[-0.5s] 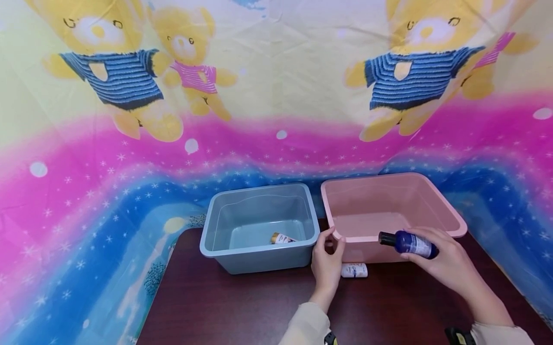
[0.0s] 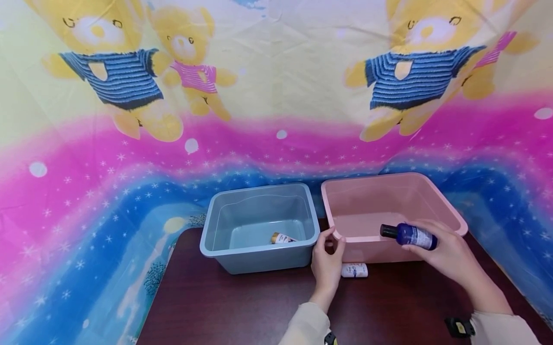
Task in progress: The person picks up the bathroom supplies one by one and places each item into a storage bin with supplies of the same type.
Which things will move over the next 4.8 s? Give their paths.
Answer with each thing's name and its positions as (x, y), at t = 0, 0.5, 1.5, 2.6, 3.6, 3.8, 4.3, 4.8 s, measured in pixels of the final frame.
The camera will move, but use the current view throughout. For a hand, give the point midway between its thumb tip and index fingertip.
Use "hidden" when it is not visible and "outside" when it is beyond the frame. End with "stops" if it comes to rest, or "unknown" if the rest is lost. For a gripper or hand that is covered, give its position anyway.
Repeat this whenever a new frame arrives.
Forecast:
dark blue bottle with black cap: (410, 236) (412, 230) (406, 216) (403, 210) (401, 205) (400, 204) (398, 205) (396, 206)
right hand: (410, 236) (411, 230) (407, 215) (403, 210) (400, 205) (401, 204) (398, 206) (395, 207)

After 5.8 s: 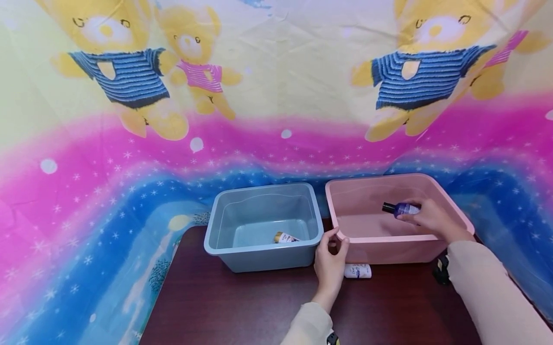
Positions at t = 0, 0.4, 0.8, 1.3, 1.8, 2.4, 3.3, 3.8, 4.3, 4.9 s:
dark blue bottle with black cap: (403, 210) (396, 232) stops
right hand: (403, 210) (407, 203) (408, 203) (410, 202) (415, 202) (422, 207) (427, 222) (425, 234) (416, 249) (405, 260)

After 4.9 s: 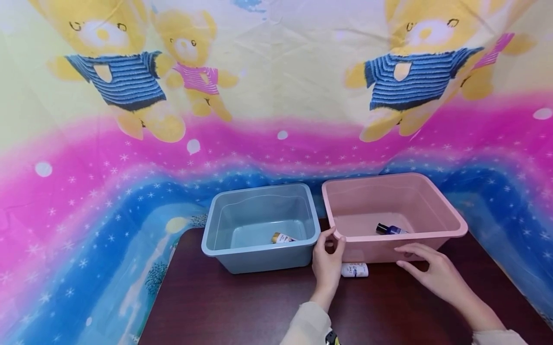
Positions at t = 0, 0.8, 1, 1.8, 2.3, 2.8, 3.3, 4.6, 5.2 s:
right hand: (401, 258) (392, 266) (390, 268) (379, 268) (373, 267) (367, 266) (361, 264) (353, 269) (351, 274)

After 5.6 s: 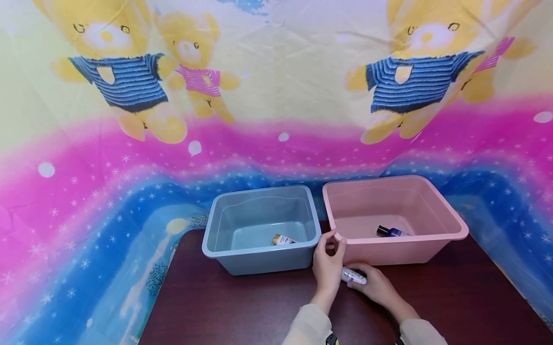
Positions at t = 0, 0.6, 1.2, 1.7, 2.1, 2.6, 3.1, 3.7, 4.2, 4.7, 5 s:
small white bottle with white cap: (351, 276) (350, 277) (351, 277) (357, 279) (362, 279) (368, 280) (373, 279) (381, 281) (389, 282) (397, 280) (398, 276)
right hand: (351, 277) (350, 276) (352, 277) (358, 279) (364, 280) (369, 281) (374, 280) (383, 282) (391, 283) (399, 280) (402, 279)

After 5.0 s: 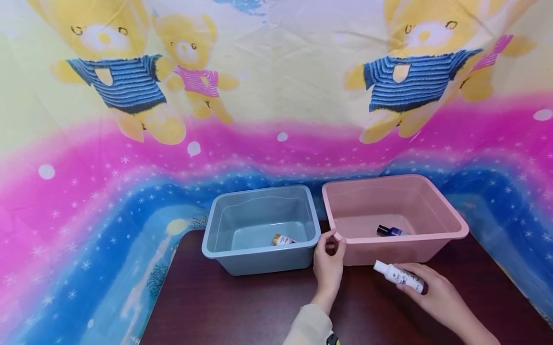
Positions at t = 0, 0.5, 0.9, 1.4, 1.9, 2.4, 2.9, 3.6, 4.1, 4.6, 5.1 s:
small white bottle with white cap: (398, 275) (400, 271) (401, 267) (405, 262) (409, 258) (413, 250) (413, 241) (410, 233) (406, 225) (402, 218) (400, 213)
right hand: (402, 277) (402, 273) (404, 269) (407, 264) (412, 261) (417, 252) (417, 243) (413, 234) (408, 226) (405, 219) (404, 214)

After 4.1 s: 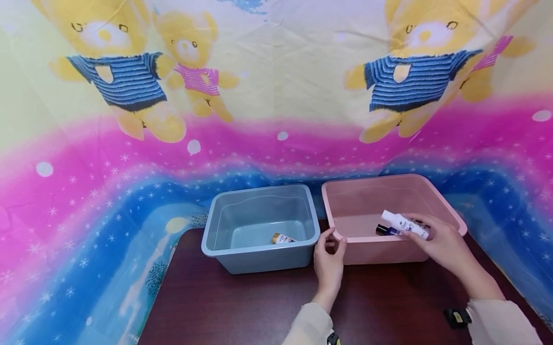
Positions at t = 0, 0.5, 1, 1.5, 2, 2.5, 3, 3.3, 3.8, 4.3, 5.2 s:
small white bottle with white cap: (405, 224) (401, 218) (399, 213) (395, 208) (393, 205) (388, 201) (385, 200) (384, 199) (386, 203) (387, 204) (345, 235)
right hand: (407, 226) (404, 218) (403, 214) (399, 208) (395, 205) (391, 201) (387, 200) (387, 201) (388, 203) stops

